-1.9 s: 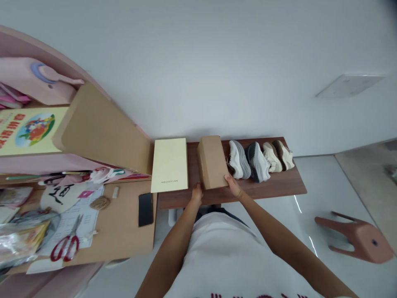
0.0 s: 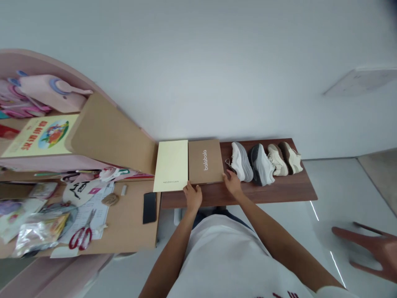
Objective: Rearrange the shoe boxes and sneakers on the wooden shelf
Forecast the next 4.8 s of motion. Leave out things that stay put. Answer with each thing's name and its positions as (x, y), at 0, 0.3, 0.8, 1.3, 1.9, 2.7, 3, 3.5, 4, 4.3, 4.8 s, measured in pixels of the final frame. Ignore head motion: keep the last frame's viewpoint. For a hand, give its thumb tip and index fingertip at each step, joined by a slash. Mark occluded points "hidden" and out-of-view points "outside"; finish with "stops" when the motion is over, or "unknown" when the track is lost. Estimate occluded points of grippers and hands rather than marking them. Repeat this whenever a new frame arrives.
white sneaker with grey sole: (241, 161) (240, 157) (234, 160) (229, 157) stops
white sneaker with grey sole: (262, 165) (262, 165) (262, 165) (262, 165) (260, 165) (249, 157) stops
cream sneaker with brown sole: (277, 160) (277, 160) (277, 160) (277, 160) (277, 160) (277, 160) (277, 160) (276, 156) (273, 157) (269, 156) (265, 155)
left hand: (197, 187)/(190, 182) (215, 189)/(211, 178) (234, 187)/(238, 177) (234, 179)/(239, 173) (232, 178)/(237, 173) (249, 178)/(245, 168) (250, 177)/(246, 167) (256, 179)/(253, 168) (273, 178)/(268, 164) (273, 177)/(266, 162) (273, 182)/(264, 166)
right hand: (224, 173)/(225, 170) (235, 169)/(242, 162) (239, 165)/(237, 162) (236, 165)/(233, 162) (270, 177)/(269, 176) (253, 174)/(249, 169) (250, 174)/(245, 170) (275, 167)/(276, 159) (276, 160)/(279, 155) (273, 161)/(271, 157) (272, 161)/(268, 157)

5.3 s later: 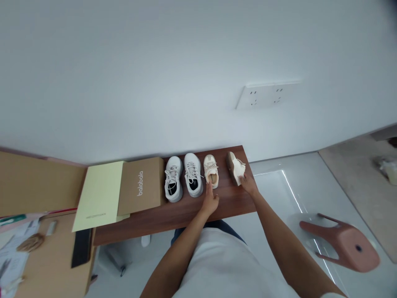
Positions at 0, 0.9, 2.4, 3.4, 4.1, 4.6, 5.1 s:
pale yellow shoe box: (99, 195) (99, 195) (99, 197) (79, 213) (91, 207) (93, 207) (95, 206)
cream sneaker with brown sole: (233, 168) (225, 167) (227, 170) stops

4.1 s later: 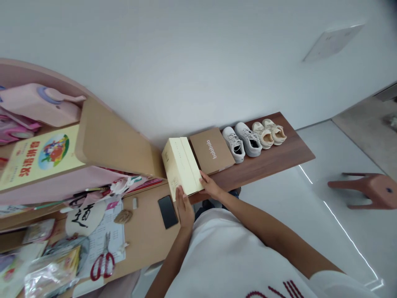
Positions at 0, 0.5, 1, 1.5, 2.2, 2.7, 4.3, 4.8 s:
white sneaker with grey sole: (234, 144) (234, 144) (234, 144) (234, 144) (234, 144) (234, 149) hidden (240, 150)
white sneaker with grey sole: (249, 139) (249, 139) (249, 139) (249, 139) (249, 139) (249, 139) (249, 139) (259, 146)
cream sneaker with brown sole: (262, 135) (262, 135) (262, 135) (262, 135) (262, 135) (262, 135) (271, 139) (270, 138)
left hand: (185, 196)/(181, 187) (203, 192)/(197, 183) (206, 167)/(202, 162) (238, 178)/(232, 167) (233, 179)/(227, 168) (218, 174)/(205, 169) unknown
right hand: (198, 178)/(197, 172) (208, 179)/(207, 180) (230, 160)/(232, 157) (234, 169)/(231, 174) (232, 160)/(230, 156) (245, 154)/(243, 158) (278, 145)/(278, 148) unknown

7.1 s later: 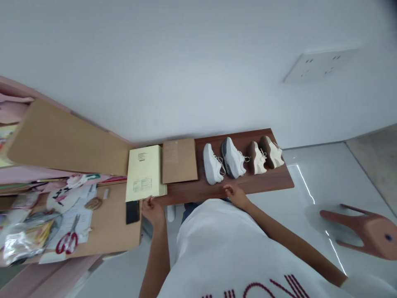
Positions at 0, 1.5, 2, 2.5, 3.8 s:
pale yellow shoe box: (144, 173) (144, 173) (146, 173) (145, 174) (133, 172)
left hand: (152, 200)/(154, 198) (135, 195)/(138, 192) (136, 191)/(138, 192) (129, 193)/(132, 193) (127, 195)/(125, 189)
right hand: (228, 192)/(224, 191) (154, 200)/(159, 185) (153, 199)/(161, 185) (146, 199)/(156, 184) (135, 192)/(151, 180)

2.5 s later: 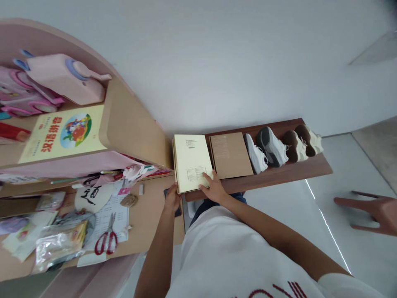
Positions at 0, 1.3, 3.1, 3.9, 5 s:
left hand: (178, 184)/(179, 183) (184, 184)/(179, 179) (174, 182)/(174, 181) (175, 181)/(172, 177) (178, 187)/(174, 185)
right hand: (199, 188)/(204, 174) (194, 180)/(199, 169) (206, 176)/(208, 168) (206, 173)/(205, 171) (209, 182)/(210, 176)

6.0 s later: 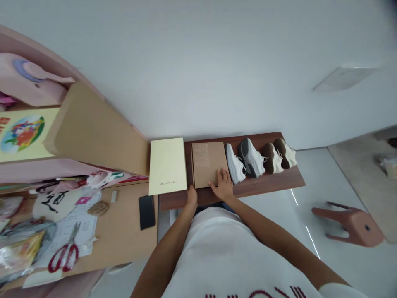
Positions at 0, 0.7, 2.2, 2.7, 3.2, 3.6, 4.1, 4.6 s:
brown cardboard shoe box: (210, 164) (206, 158) (208, 159) (206, 157) stops
left hand: (194, 183)/(196, 182) (193, 175)/(193, 175) (204, 179)/(191, 179) (210, 182)/(195, 179) (214, 184)/(199, 177) (210, 183)/(196, 177) (209, 184)/(196, 177) (236, 187)/(230, 179)
right hand: (210, 183)/(217, 170) (214, 172)/(218, 164) (223, 172)/(219, 169) (224, 166)/(224, 163) unknown

